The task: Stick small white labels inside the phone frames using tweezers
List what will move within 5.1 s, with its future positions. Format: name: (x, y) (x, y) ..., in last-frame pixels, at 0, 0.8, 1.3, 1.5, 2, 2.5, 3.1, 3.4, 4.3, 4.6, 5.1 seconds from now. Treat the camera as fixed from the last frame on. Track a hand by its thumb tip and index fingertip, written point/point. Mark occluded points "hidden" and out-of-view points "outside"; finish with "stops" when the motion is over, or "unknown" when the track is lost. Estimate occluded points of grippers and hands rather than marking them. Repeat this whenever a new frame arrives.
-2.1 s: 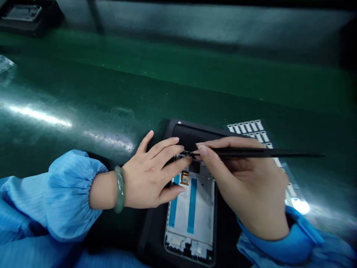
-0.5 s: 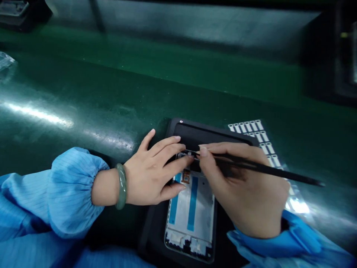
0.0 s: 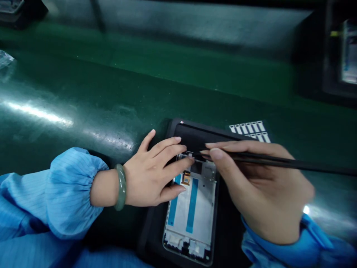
black tweezers: (273, 162) (266, 161) (267, 162) (265, 164) (281, 163) (274, 168) (263, 171) (263, 171) (265, 166) (265, 162) (268, 161)
right hand: (211, 149)/(219, 145) (205, 149)/(211, 146) (204, 150)/(211, 146) (204, 150)/(209, 147) (209, 151)/(218, 147) (206, 154)/(214, 149) (204, 155)/(210, 151) (204, 154)/(209, 153) (202, 152)/(209, 147) (203, 149)/(208, 146) (207, 148)/(215, 147)

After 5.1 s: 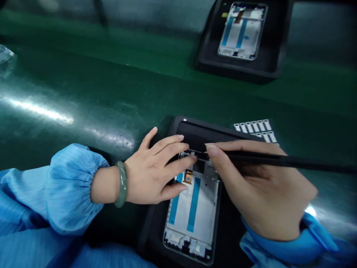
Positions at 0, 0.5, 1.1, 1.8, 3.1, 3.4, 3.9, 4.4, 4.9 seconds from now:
black tweezers: (274, 160) (268, 159) (273, 160) (272, 160) (355, 150) (240, 135) outside outside outside
black tray with phone frame: (194, 199) (193, 199) (193, 199) (193, 198) (190, 195) (188, 188) (273, 82) (219, 51) (219, 51)
black tray with phone frame: (244, 36) (244, 36) (244, 36) (244, 36) (244, 36) (244, 36) (244, 36) (157, 15) (160, 121)
left hand: (188, 186)/(195, 159) (188, 186)/(195, 158) (188, 185)/(195, 159) (187, 185)/(195, 159) (186, 188)/(194, 158) (183, 181)/(188, 163) (155, 74)/(157, 58) (144, 63)/(143, 54) (145, 154)/(149, 151)
right hand: (211, 147)/(219, 146) (206, 148)/(210, 144) (208, 148)/(214, 145) (206, 146)/(210, 144) (267, 133)/(256, 133) (230, 132)/(224, 126) outside unknown

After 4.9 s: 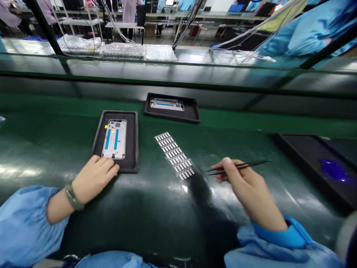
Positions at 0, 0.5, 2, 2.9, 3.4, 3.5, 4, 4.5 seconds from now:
black tweezers: (239, 167) (220, 179) (216, 170) (171, 153) (155, 147) stops
black tray with phone frame: (116, 141) (135, 196) (138, 194) (138, 194) (146, 190) stops
left hand: (115, 170)/(118, 168) (170, 260)/(158, 228) (183, 178)/(179, 179) (138, 173)/(136, 174) (137, 177)/(135, 169) (136, 177)/(135, 169) (137, 178)/(135, 169) (137, 177)/(137, 166)
right hand: (223, 157)/(215, 166) (219, 166)/(209, 174) (201, 160)/(204, 162) (154, 149)/(160, 152) (141, 146)/(147, 150) stops

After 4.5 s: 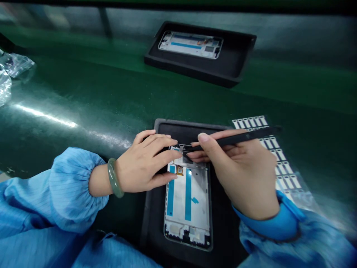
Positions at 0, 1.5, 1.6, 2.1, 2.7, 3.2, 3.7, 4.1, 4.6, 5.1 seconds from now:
black tweezers: (231, 139) (242, 141) (241, 141) (241, 142) (245, 146) (241, 149) (225, 158) (239, 146) (232, 145) (227, 143)
left hand: (179, 174)/(180, 157) (178, 169)/(188, 157) stops
right hand: (199, 133)/(204, 141) (203, 135)/(209, 137) (202, 135)/(209, 137) (202, 136)/(208, 137) (203, 138)/(209, 139) (202, 140)/(207, 140) (193, 144)/(195, 143) (202, 138)/(207, 141) (194, 139)/(200, 140) (189, 139)/(193, 137)

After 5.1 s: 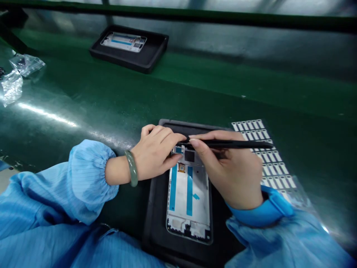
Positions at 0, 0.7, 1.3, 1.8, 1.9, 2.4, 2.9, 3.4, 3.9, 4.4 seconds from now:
black tweezers: (229, 144) (232, 144) (227, 147) (228, 126) (225, 127) (328, 84) outside (255, 229) (285, 221) (319, 228)
black tray with phone frame: (191, 192) (190, 191) (190, 191) (193, 199) (192, 199) (247, 67) (321, 38) stops
sheet of white labels: (266, 158) (266, 158) (266, 158) (266, 158) (266, 158) (266, 158) (266, 158) (292, 187) (318, 209) (348, 224)
left hand: (180, 151)/(183, 141) (184, 165)/(184, 144) (182, 163)/(183, 143) (179, 158)/(180, 152) (177, 158)/(180, 148) (146, 117)/(145, 105) (184, 161)/(194, 145) (254, 209)/(251, 170) (250, 203)/(253, 191) (251, 197)/(254, 202)
right hand: (193, 139)/(196, 138) (199, 137)/(203, 139) (193, 140)/(196, 140) (219, 125)/(220, 121) (209, 127)/(213, 124) (292, 88)/(306, 89) (330, 169)/(330, 174) (259, 228)/(258, 212) (263, 212)/(255, 193) (274, 210)/(262, 205)

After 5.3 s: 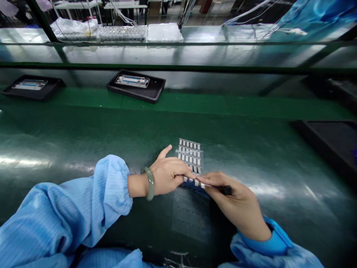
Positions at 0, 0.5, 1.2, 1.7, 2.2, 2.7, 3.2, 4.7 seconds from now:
black tweezers: (224, 190) (273, 192) (222, 183) (221, 186) (220, 184) (219, 188) (224, 196) (228, 175)
left hand: (181, 173)/(193, 179) (189, 183)/(196, 173) (188, 179)/(194, 168) (189, 174)/(190, 175) (191, 178)/(193, 173) (191, 180)/(187, 180) (190, 183)/(190, 185) (190, 188)/(190, 167)
right hand: (200, 181)/(198, 182) (259, 176)/(239, 177) (203, 183)/(205, 172) (200, 180)/(200, 177) (199, 178)/(198, 181) (195, 181)/(198, 187) (198, 186)/(198, 191) (207, 164)/(211, 171)

